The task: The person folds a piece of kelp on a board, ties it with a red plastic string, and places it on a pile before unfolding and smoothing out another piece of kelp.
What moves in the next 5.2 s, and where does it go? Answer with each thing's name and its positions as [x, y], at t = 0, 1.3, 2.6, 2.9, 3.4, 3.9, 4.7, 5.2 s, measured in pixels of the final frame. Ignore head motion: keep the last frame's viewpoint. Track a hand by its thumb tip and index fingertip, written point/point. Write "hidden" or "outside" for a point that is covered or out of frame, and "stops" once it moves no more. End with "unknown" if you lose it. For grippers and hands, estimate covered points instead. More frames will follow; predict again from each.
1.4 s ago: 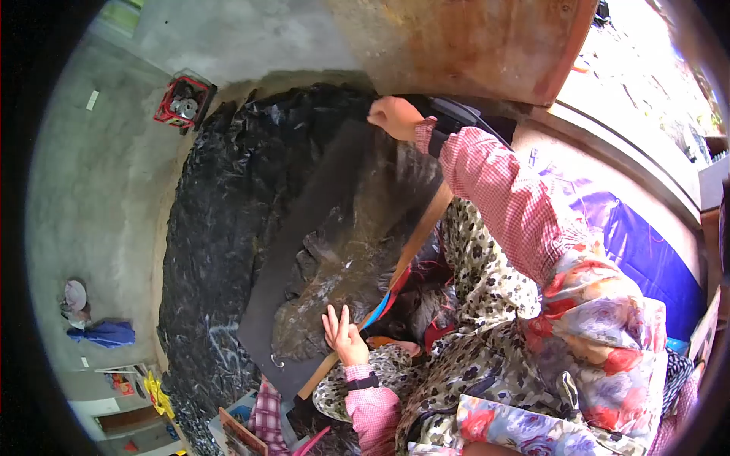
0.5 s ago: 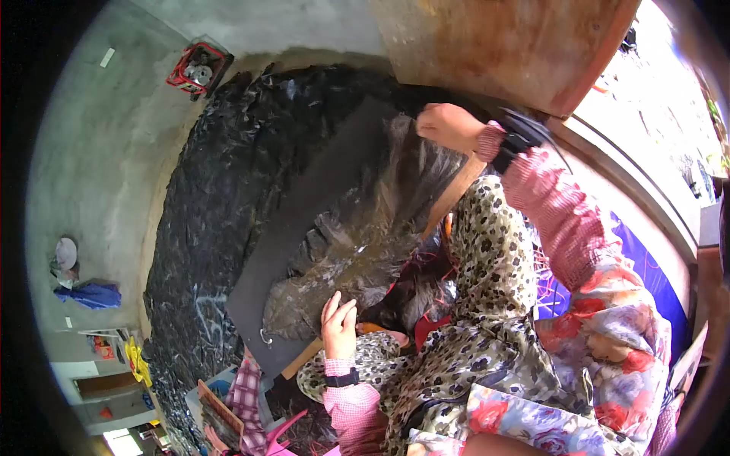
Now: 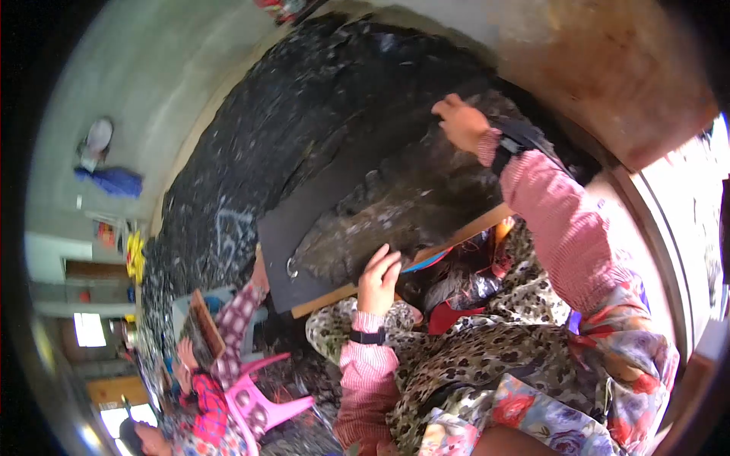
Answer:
long dark kelp sheet: [405, 205] [404, 197] [365, 208] [391, 195] [429, 175] [423, 175] [436, 175] [448, 168]
left hand: [394, 266]/[392, 256] [321, 230]/[315, 229] [347, 230]/[343, 218] [415, 243]/[411, 228] [449, 216]/[445, 202] [409, 230]/[408, 220] [517, 201]/[515, 190] [537, 183]/[539, 181]
right hand: [444, 127]/[437, 118] [419, 245]/[414, 236] [419, 221]/[415, 215] [493, 106]/[493, 101] [533, 138]/[526, 134] [543, 126]/[539, 121] [527, 111]/[527, 108] [513, 109]/[513, 105]

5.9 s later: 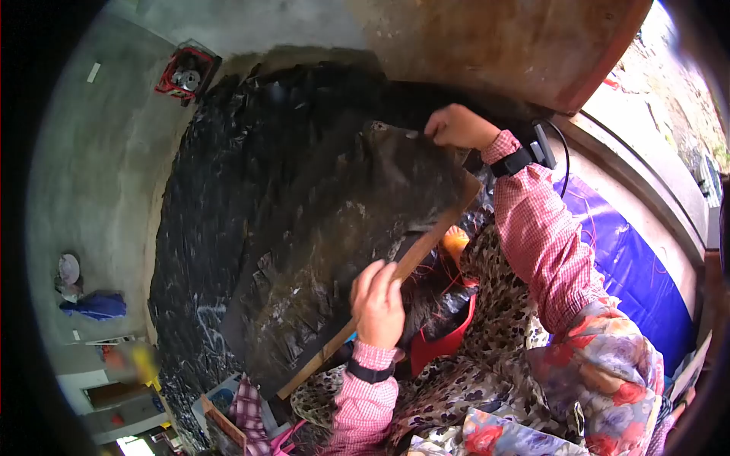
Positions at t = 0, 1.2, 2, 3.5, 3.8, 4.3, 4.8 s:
long dark kelp sheet: [340, 239] [324, 255] [331, 251] [330, 261] stops
left hand: [396, 282]/[391, 266] [312, 349]/[295, 339] [341, 324]/[334, 316] [292, 375]/[285, 370] [292, 379]/[280, 369] [280, 388]/[278, 383] [262, 367]/[259, 363]
right hand: [434, 142]/[430, 133] [359, 262]/[346, 251] [351, 291]/[349, 283] [350, 293]/[345, 293] [349, 292]/[345, 293] stops

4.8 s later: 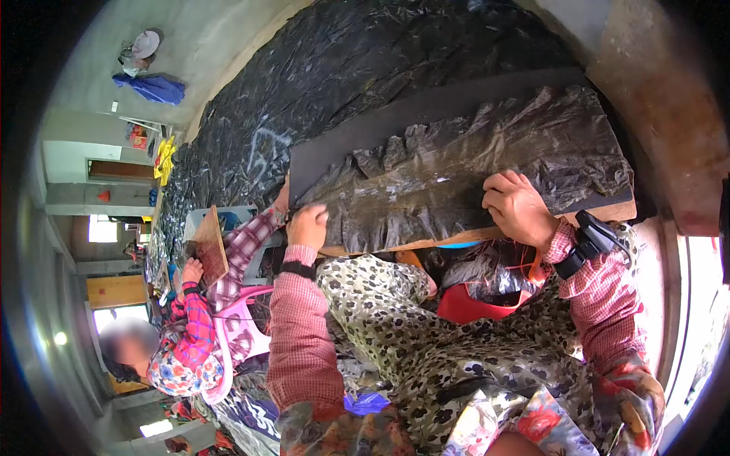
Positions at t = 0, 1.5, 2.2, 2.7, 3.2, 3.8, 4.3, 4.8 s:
long dark kelp sheet: [459, 173] [420, 157] stops
left hand: [323, 216]/[320, 210] [153, 276]/[166, 265] [430, 302]/[431, 292] [427, 246]/[412, 229] [330, 324]/[330, 318] [357, 364]/[365, 363] [373, 330]/[381, 331] [390, 298]/[384, 295]
right hand: [496, 208]/[492, 206] [487, 203]/[494, 205] [497, 201]/[500, 203] [489, 220]/[489, 214] [464, 252]/[463, 245] [460, 264]/[460, 258] [493, 271]/[495, 266] [503, 279]/[506, 279]

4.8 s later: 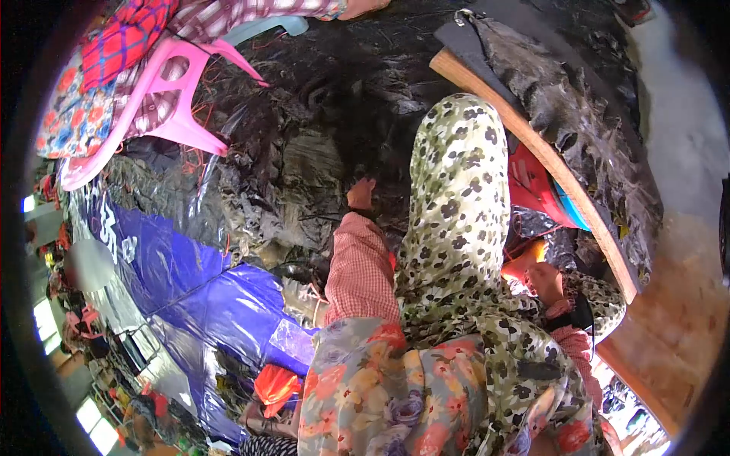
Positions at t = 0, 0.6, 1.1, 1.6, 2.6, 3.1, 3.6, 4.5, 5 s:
dark kelp strip: hidden [336, 159] [261, 118] hidden hidden hidden hidden hidden hidden
left hand: [382, 188]/[369, 179] [292, 171]/[288, 162] [165, 99]/[160, 80] [357, 217]/[358, 211] [367, 211]/[364, 209] [350, 233]/[341, 219] [344, 226]/[344, 221] [283, 212]/[273, 215] [301, 224]/[299, 219]
right hand: [532, 271]/[531, 272] [533, 264]/[531, 262] [533, 258]/[531, 255] [529, 271]/[528, 274] [530, 280]/[529, 281] [530, 280]/[531, 281] [527, 278]/[527, 276] [533, 283]/[533, 282] [532, 283]/[535, 280]

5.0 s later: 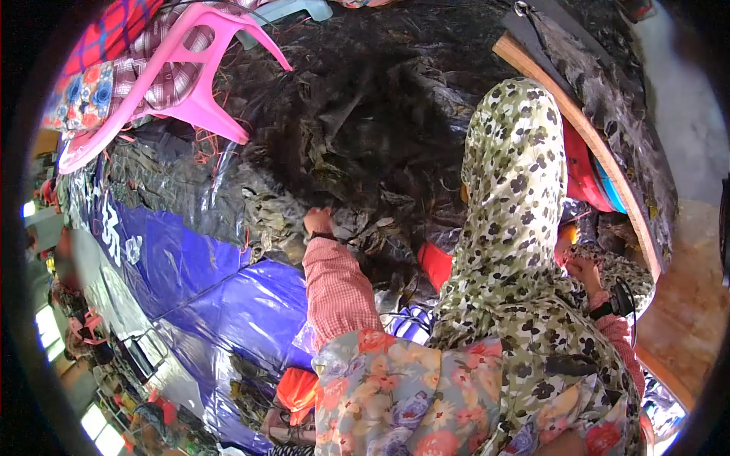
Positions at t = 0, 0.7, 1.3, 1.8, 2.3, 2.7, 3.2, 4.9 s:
crumpled gray-brown kelp piece: [342, 222] [315, 160] [630, 90] [671, 159] [697, 160] [689, 157] [669, 150] [671, 189]
left hand: [324, 215]/[322, 210] [241, 219]/[231, 184] unknown
right hand: [568, 267]/[569, 265] [565, 242]/[562, 240] [620, 207]/[597, 199] [701, 173]/[694, 160] unknown

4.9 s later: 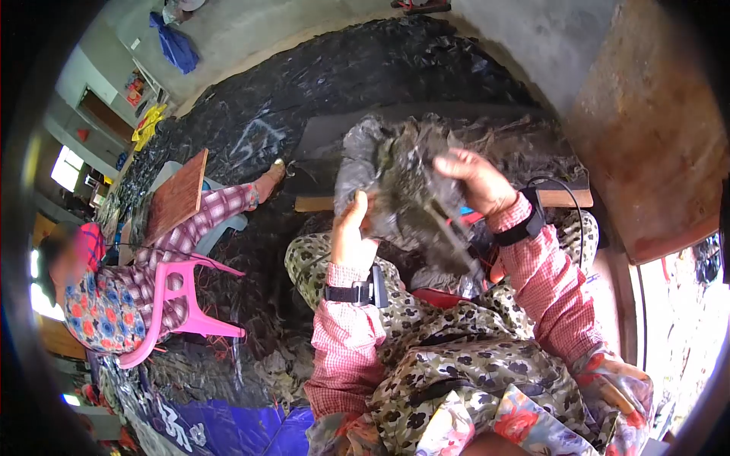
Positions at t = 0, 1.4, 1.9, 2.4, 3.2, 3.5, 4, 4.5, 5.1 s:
crumpled gray-brown kelp piece: [405, 188] [482, 172] [455, 233] [442, 214] [455, 221] [458, 222] [462, 226] [446, 233] [452, 233]
left hand: [368, 209]/[371, 189] [401, 186]/[394, 178] [436, 260]/[442, 246] [424, 224]/[422, 223] [430, 235]/[429, 235] [407, 231]/[408, 231] [440, 240]/[430, 208] [390, 205]/[403, 198] [408, 205]/[420, 209]
right hand: [438, 159]/[426, 158] [476, 207]/[467, 194] [492, 203]/[456, 213] [463, 239]/[465, 198] [468, 225]/[464, 229] [493, 208]/[483, 219] [494, 214]/[492, 231] [483, 230]/[484, 244] [492, 207]/[479, 214]

